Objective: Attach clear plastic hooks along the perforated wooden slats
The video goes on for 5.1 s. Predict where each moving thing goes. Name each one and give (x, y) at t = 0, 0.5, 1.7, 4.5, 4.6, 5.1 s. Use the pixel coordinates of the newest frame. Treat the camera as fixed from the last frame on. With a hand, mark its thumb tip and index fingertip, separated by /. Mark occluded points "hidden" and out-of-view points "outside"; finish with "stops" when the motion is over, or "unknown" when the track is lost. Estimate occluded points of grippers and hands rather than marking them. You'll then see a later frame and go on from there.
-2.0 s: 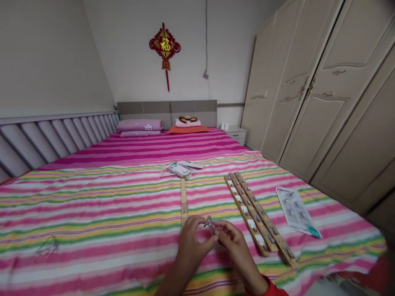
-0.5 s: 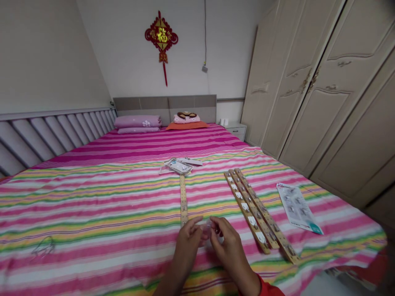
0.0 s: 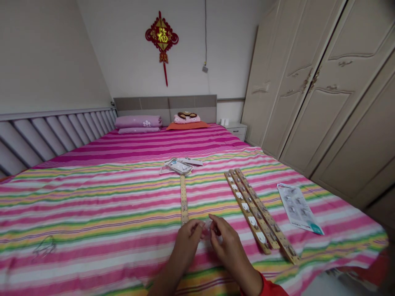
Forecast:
clear plastic adhesive hook: (206, 229) (206, 232) (203, 240) (203, 236) stops
clear plastic adhesive hook: (207, 229) (207, 232) (204, 240) (204, 235) stops
left hand: (204, 222)/(206, 228) (206, 227)/(205, 235) (202, 233)/(200, 239) (204, 233)/(203, 240) stops
right hand: (215, 230)/(208, 216) (214, 231)/(207, 218) (211, 238)/(206, 242) (210, 228)/(209, 237) stops

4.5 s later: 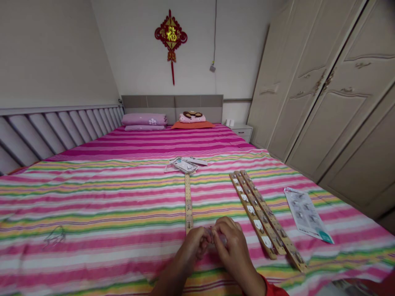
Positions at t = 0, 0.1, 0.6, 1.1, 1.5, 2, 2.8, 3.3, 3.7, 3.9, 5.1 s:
clear plastic adhesive hook: (209, 236) (208, 236) (208, 235) (208, 237) (209, 235) (215, 227) (194, 223) (191, 215) (192, 215) (193, 215) (201, 209)
clear plastic adhesive hook: (209, 235) (209, 235) (209, 235) (209, 236) (210, 234) (218, 223) (223, 203) (216, 209) (216, 210) (216, 210) (223, 210)
left hand: (209, 233)/(208, 239) (209, 233)/(207, 239) (210, 230)/(208, 241) (207, 231)/(202, 240) (207, 230)/(205, 237) (209, 232)/(208, 243) (193, 229)/(196, 241) (191, 222)/(192, 230) (192, 220)/(192, 227) (192, 221)/(193, 228) (199, 216)/(199, 217)
right hand: (216, 229)/(214, 237) (216, 229)/(214, 237) (215, 230)/(214, 239) (214, 231)/(211, 239) (214, 228)/(213, 239) (223, 210)/(225, 218) (225, 201)/(226, 203) (220, 205)/(222, 206) (222, 207)/(225, 209) (222, 206)/(225, 209) (230, 208)/(232, 210)

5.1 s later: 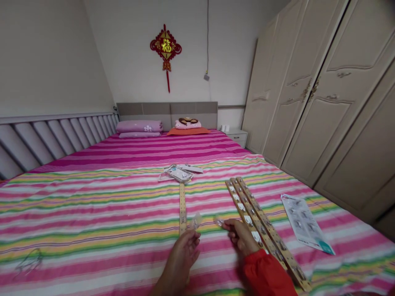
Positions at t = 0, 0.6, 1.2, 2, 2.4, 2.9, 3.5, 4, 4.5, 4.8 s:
clear plastic adhesive hook: (196, 222) (196, 227) (199, 232) (185, 232) (175, 210) (189, 206) (196, 221) (187, 228) stops
perforated wooden slat: (183, 222) (183, 222) (183, 222) (183, 222) (183, 222) (183, 225) (187, 241) stops
left hand: (193, 230)/(193, 232) (194, 231)/(194, 235) (199, 238)/(197, 243) (186, 239)/(183, 247) (173, 227)/(182, 248) (187, 223)/(179, 220) (193, 248)/(183, 229) (182, 230)/(180, 234) (183, 224)/(182, 226) (183, 226)/(183, 227)
right hand: (227, 219)/(229, 222) (232, 216)/(229, 218) (205, 227)/(201, 221) (194, 225)/(193, 228) (184, 202)/(186, 205) (194, 202)/(196, 204) (201, 215)/(203, 219) (191, 220)/(195, 223) stops

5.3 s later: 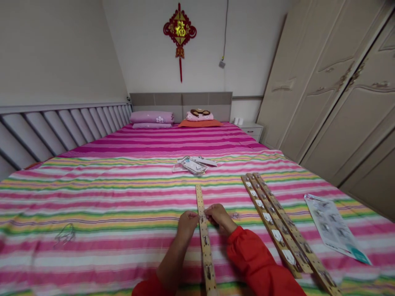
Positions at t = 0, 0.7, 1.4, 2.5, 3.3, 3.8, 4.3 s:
clear plastic adhesive hook: (235, 215) (235, 215) (235, 215) (235, 216) (219, 248) (220, 258) (218, 260)
left hand: (198, 216)/(198, 218) (199, 216)/(197, 217) (198, 214)/(197, 218) (208, 240)/(205, 247) (213, 239)/(206, 246) (209, 245)/(209, 252) (212, 247)/(207, 223)

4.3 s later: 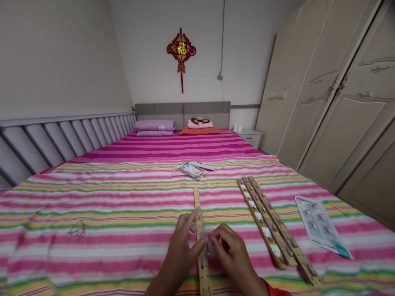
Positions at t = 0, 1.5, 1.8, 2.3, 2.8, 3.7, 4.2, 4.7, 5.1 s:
clear plastic adhesive hook: (209, 246) (197, 199) (197, 199) stops
left hand: (203, 235)/(200, 215) (197, 199)/(194, 202) (195, 200)/(194, 203) (195, 200)/(194, 203) (194, 201)/(194, 204) (195, 201)/(195, 198) (193, 198)/(194, 196) (188, 210)/(186, 207) (189, 214)/(186, 209)
right hand: (212, 235)/(211, 242) (200, 194)/(204, 200) (200, 195)/(203, 200) (200, 196)/(203, 201) (200, 197)/(202, 201) (199, 199)/(202, 200) (203, 194)/(202, 197) (293, 211)/(296, 211) (303, 226)/(333, 225)

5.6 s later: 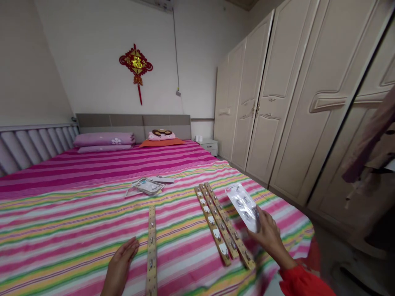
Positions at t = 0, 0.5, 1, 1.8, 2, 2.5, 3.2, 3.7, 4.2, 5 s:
white and teal hook package: (244, 207) (200, 263) (191, 285) outside outside (226, 238) (249, 222) stops
clear plastic adhesive hook: hidden (170, 249) (160, 276) outside outside (146, 258) (161, 279) (164, 279) (158, 282) (161, 283)
left hand: (134, 244)/(134, 239) (165, 243)/(169, 238) (166, 265)/(170, 251) (172, 280)/(177, 265) (174, 270)/(173, 274) (143, 249)/(144, 247) (160, 267)/(160, 262) (162, 271)/(163, 264) (158, 263)/(163, 270) (162, 269)/(163, 276)
right hand: (250, 227)/(255, 205) (217, 295)/(213, 248) outside/(206, 270) outside/(204, 281) outside/(203, 284) (239, 264)/(240, 227) (222, 237)/(220, 234) (167, 275)/(171, 275) (162, 276)/(165, 281) (160, 279)/(165, 289)

